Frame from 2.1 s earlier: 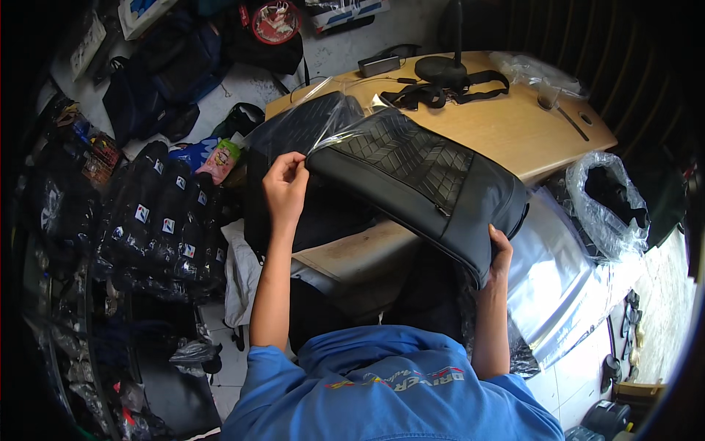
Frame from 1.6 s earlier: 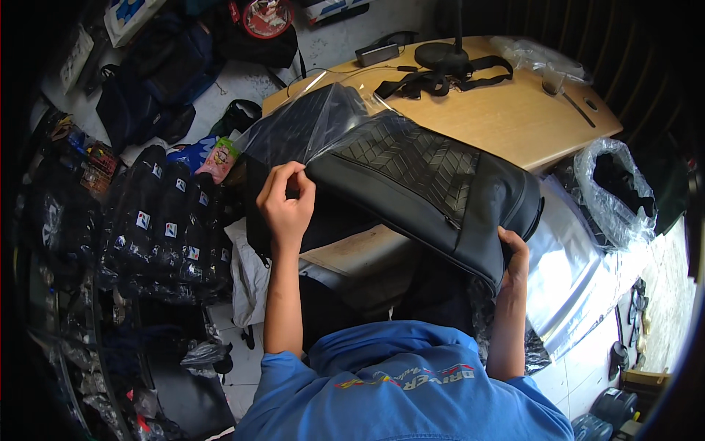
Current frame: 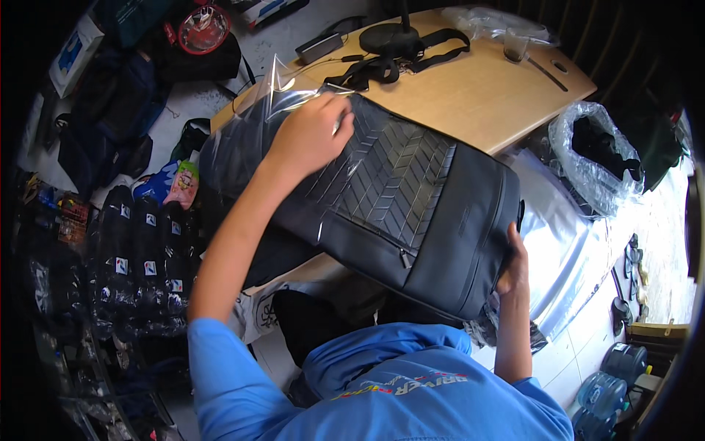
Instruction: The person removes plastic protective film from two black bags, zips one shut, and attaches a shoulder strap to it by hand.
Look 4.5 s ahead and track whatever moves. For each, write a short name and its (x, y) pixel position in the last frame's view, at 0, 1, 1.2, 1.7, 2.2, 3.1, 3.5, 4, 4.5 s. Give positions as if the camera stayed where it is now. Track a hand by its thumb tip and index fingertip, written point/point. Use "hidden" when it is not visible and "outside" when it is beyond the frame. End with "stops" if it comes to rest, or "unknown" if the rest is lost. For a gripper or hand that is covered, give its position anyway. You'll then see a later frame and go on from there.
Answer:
black chevron-patterned laptop bag: (391, 198) (391, 184) (393, 179) (373, 167) (373, 163) (368, 163) (362, 160) (331, 182) (336, 179)
clear plastic sleeve: (270, 149) (264, 135) (265, 146) (276, 145) (314, 138) (293, 146) (289, 155) (278, 151) (292, 143)
left hand: (346, 112)/(343, 108) (392, 80)/(374, 96) (394, 66)/(377, 84) (398, 49)/(387, 62) (289, 69)/(287, 65) (305, 196)/(302, 191) (313, 194)/(308, 186) (284, 192)/(281, 188) (280, 191)/(277, 182)
right hand: (509, 221)/(486, 219) (476, 190)/(473, 169) (474, 177)/(473, 160) (452, 156)/(452, 141) (448, 173)/(446, 159) (436, 172)/(444, 161) (431, 170)/(440, 150) (423, 224)/(453, 176) (389, 220)/(341, 208)

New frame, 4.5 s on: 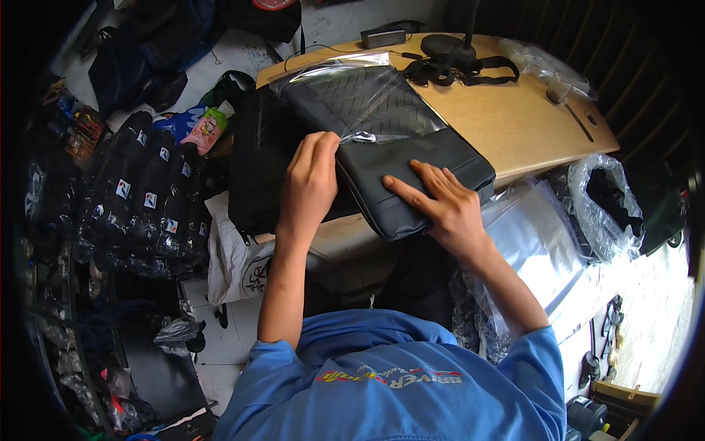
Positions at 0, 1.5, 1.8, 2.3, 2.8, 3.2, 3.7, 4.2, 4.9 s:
black chevron-patterned laptop bag: (388, 146) (371, 95) (373, 92) (368, 73) (365, 55) (367, 121) (346, 121) (317, 131) (269, 143)
clear plastic sleeve: (358, 101) (263, 29) (292, 1) outside (318, 7) (326, 86) (308, 113) (308, 126) (240, 163)
left hand: (331, 141)/(333, 131) (388, 2)/(385, 1) outside outside (340, 77)/(329, 54) (337, 132)/(338, 129) (365, 172)/(367, 172) (335, 170)/(331, 167) (344, 221)/(341, 215)
right hand: (423, 199)/(388, 171) (416, 90)/(416, 90) (412, 95)/(418, 91) (426, 57)/(429, 51) (447, 66)/(452, 48) (431, 126)/(433, 116) (431, 119)/(431, 114) (376, 174)/(366, 172) (327, 159)/(338, 166)

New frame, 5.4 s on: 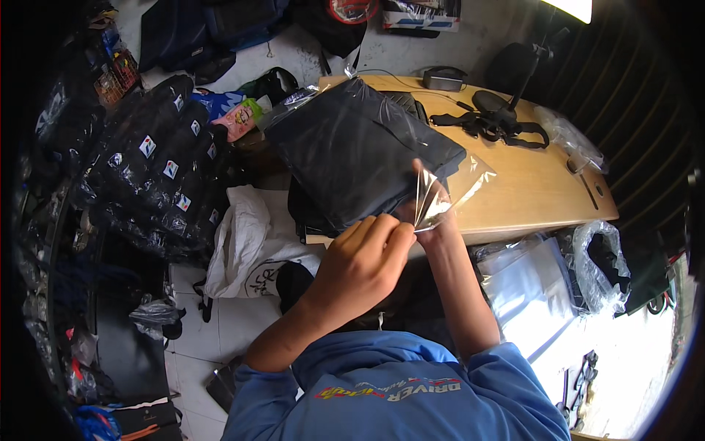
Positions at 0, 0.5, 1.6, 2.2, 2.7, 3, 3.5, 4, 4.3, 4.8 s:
black chevron-patterned laptop bag: (361, 149) (351, 155) (362, 143) (355, 146) (322, 28) (271, 73) (232, 127) (147, 336) (199, 371) (231, 374)
clear plastic sleeve: (372, 157) (360, 165) (371, 158) (369, 165) (322, 27) (271, 73) (231, 128) (149, 339) (191, 362) (231, 374)
left hand: (406, 244)/(408, 223) (464, 169)/(463, 160) (411, 264)/(411, 255) (357, 211)/(368, 201) unknown
right hand: (418, 166)/(403, 167) (402, 153)/(394, 149) (435, 173)/(428, 178) (516, 220)/(519, 206) (410, 116)/(432, 65) (395, 146)/(384, 130) (363, 150)/(360, 143) (285, 189)/(284, 172) (289, 204)/(285, 188) (323, 178)/(320, 160)

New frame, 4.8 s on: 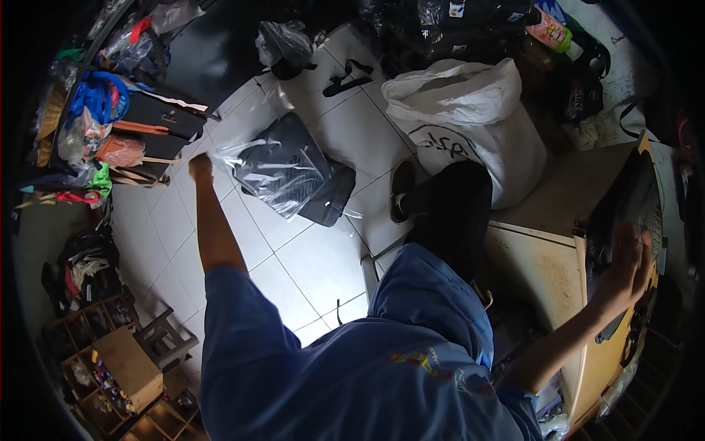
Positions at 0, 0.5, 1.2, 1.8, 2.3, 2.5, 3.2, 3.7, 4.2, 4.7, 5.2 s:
black chevron-patterned laptop bag: (626, 226) (626, 226) (648, 293) (647, 361) (648, 351) (647, 348) (640, 370) (613, 390) (607, 396) stops
left hand: (208, 159)/(204, 156) (300, 147)/(302, 147) (579, 238)/(587, 223) (598, 342)/(622, 322) (601, 332)/(620, 321) (596, 334)/(615, 329) (629, 324)/(636, 326) (619, 337)/(622, 340) (569, 352)/(575, 352) (569, 350)/(586, 347) (595, 349)/(609, 347)
right hand: (633, 243)/(639, 226) (612, 302)/(624, 287) (592, 295)/(609, 287) (601, 362)/(617, 364) (603, 354)/(618, 357) (599, 355)/(614, 356) (588, 401)/(596, 404) (576, 431)/(581, 432) (613, 385)/(618, 382) (663, 337)/(665, 336) unknown

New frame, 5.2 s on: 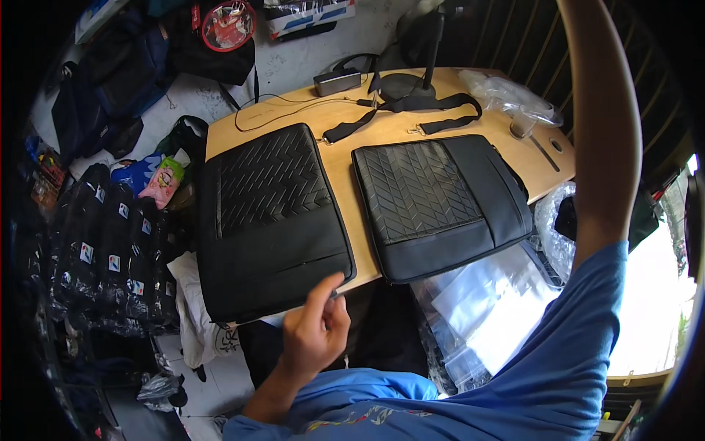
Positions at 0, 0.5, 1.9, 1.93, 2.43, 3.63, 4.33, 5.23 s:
black shoulder strap with metal clips: (448, 111) (661, 217) (253, 423) outside (207, 437) (418, 370) (400, 300) (449, 305)
left hand: (337, 296)/(335, 273) (541, 103)/(490, 12) (202, 271)/outside (199, 324)/(256, 21) (167, 341)/(153, 142) (363, 297)/(365, 221) (397, 251)/(419, 219) (466, 243)/(475, 208)

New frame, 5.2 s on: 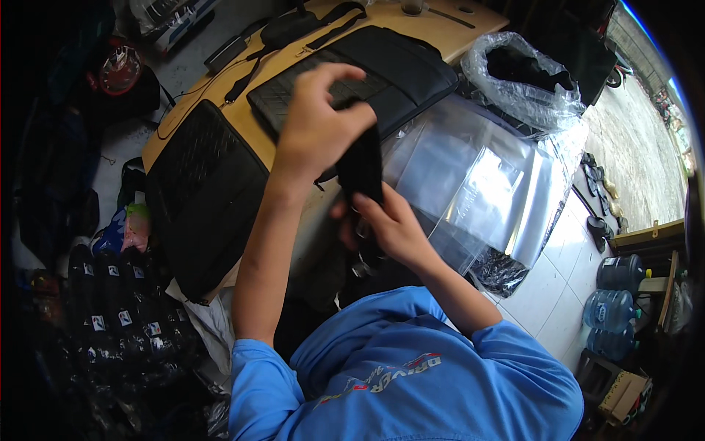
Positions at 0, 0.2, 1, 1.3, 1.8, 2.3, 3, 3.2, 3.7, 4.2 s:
black chevron-patterned laptop bag: (369, 83) (352, 91) (356, 72) (363, 67) (352, 79) (354, 97) (345, 109) (340, 111) (337, 120) (353, 102)
black shoulder strap with metal clips: (361, 171) (434, 198) hidden hidden hidden hidden hidden hidden hidden hidden
left hand: (358, 108)/(354, 75) (383, 144)/(365, 98) (336, 95)/(335, 93) (347, 85)/(343, 82) (347, 102)/(340, 98) (383, 106)/(378, 101) (436, 66)/(436, 70) (431, 58)/(434, 61) (435, 55)/(433, 54) (441, 189)/(436, 186)
right hand: (359, 195)/(348, 186) (438, 197)/(425, 193) (347, 59)/(329, 58) (358, 38)/(352, 31) (373, 101)/(368, 96) (456, 85)/(441, 64) (449, 112)/(453, 107) (401, 150)/(405, 143) (357, 242)/(368, 227) (447, 253)/(446, 219)

